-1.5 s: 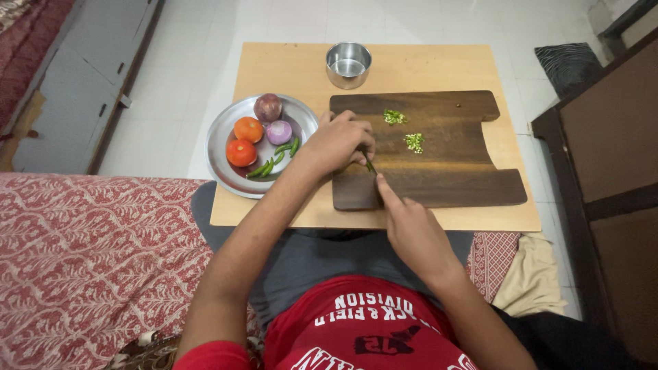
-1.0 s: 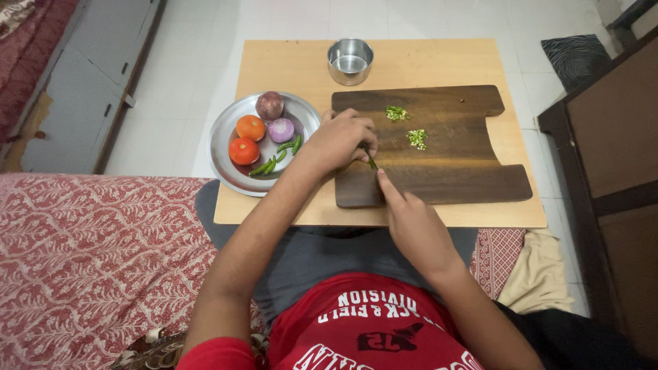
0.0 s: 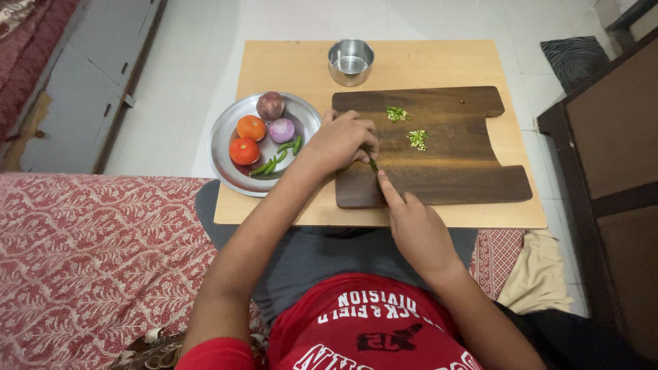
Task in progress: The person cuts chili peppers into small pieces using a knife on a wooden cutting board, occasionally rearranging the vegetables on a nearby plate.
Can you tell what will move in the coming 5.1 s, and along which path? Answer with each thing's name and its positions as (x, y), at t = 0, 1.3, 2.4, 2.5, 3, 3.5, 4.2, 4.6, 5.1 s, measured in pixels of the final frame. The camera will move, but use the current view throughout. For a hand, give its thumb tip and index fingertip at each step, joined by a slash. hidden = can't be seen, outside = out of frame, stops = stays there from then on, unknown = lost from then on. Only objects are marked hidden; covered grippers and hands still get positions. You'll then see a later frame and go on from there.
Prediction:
black-handled knife: (382, 179) (411, 175) (420, 186) (419, 187) (405, 189) (400, 188) (391, 180) (386, 179) (392, 183)
left hand: (365, 166)/(368, 158) (366, 164)/(369, 155) (351, 155)/(362, 145) (357, 167)/(369, 147) (361, 167)/(375, 153) (361, 167)/(375, 153) (363, 166)/(372, 156) stops
right hand: (392, 210)/(383, 172) (418, 200)/(414, 169) (432, 219)/(424, 182) (430, 219)/(421, 183) (420, 216)/(405, 185) (414, 212)/(400, 182) (402, 202)/(388, 171) stops

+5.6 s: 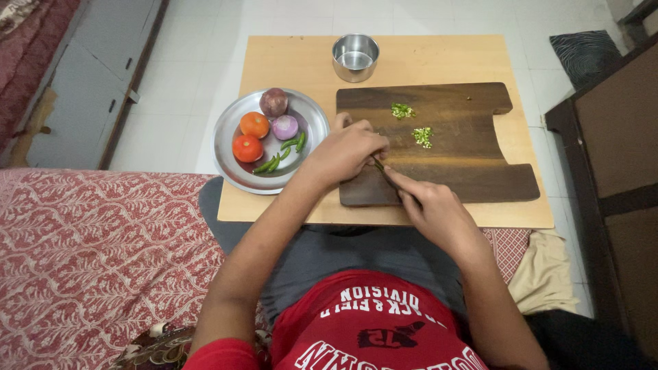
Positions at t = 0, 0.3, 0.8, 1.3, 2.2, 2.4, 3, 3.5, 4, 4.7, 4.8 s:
right hand: (403, 193)/(387, 166) (411, 204)/(398, 174) (408, 199)/(393, 172) (408, 201)/(393, 172) (411, 199)/(396, 169) (414, 200)/(399, 172) (407, 190)/(391, 163) (410, 198)/(394, 169) (404, 188)/(389, 162) stops

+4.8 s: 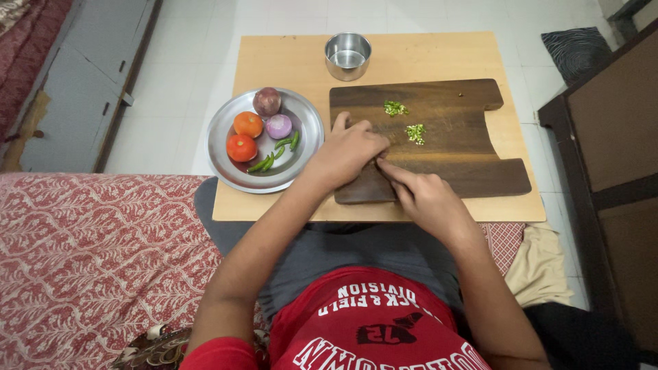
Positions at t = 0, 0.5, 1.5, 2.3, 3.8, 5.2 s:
black-handled knife: (386, 169) (396, 177) (394, 181) (397, 179) (401, 184) (403, 185)
left hand: (372, 154)/(377, 158) (371, 156)/(379, 154) (370, 161)/(378, 158) (380, 176)/(383, 163) (382, 173)/(382, 166) (381, 163)/(381, 163)
right hand: (395, 184)/(379, 162) (407, 197)/(393, 169) (402, 194)/(405, 167) (403, 192)/(416, 192) (407, 197)/(423, 199) (411, 202)/(426, 206)

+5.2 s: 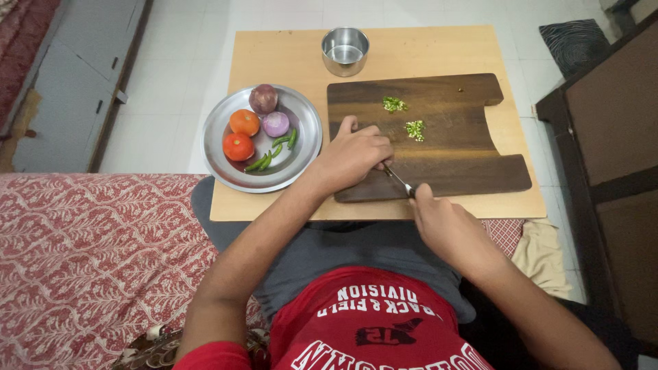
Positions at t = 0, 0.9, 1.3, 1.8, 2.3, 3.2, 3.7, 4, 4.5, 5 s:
black-handled knife: (405, 186) (401, 180) (402, 182) (405, 181) (425, 197) (424, 172) (423, 170) (418, 165) (419, 164) (439, 173)
green chili pepper: (382, 166) (384, 163) (384, 165) (388, 167) (390, 167) (383, 143) stops
left hand: (383, 163)/(383, 164) (381, 161)/(382, 162) (382, 166)/(385, 162) (388, 170)/(392, 166) (390, 167)/(392, 167) (383, 139)/(386, 138) (379, 138)/(383, 139) (385, 151)/(385, 143) (380, 141)/(386, 138) (378, 138)/(385, 136)
right hand: (413, 203)/(429, 206) (405, 192)/(420, 197) (407, 195)/(422, 200) (410, 194)/(424, 198) (433, 213)/(446, 213) (431, 184)/(448, 185) (431, 185)/(447, 183) (425, 179)/(442, 179) (428, 177)/(444, 177) (450, 186)/(465, 185)

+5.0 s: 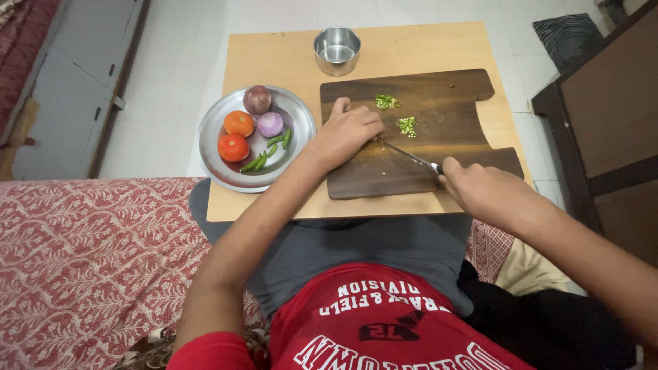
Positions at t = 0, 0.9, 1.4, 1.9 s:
left hand: (370, 133)/(377, 131) (375, 168)/(373, 151) (407, 172)/(414, 156) (405, 168)/(405, 142)
right hand: (442, 179)/(457, 177) (446, 189)/(432, 184) (436, 182)/(436, 151) (435, 184)/(436, 153)

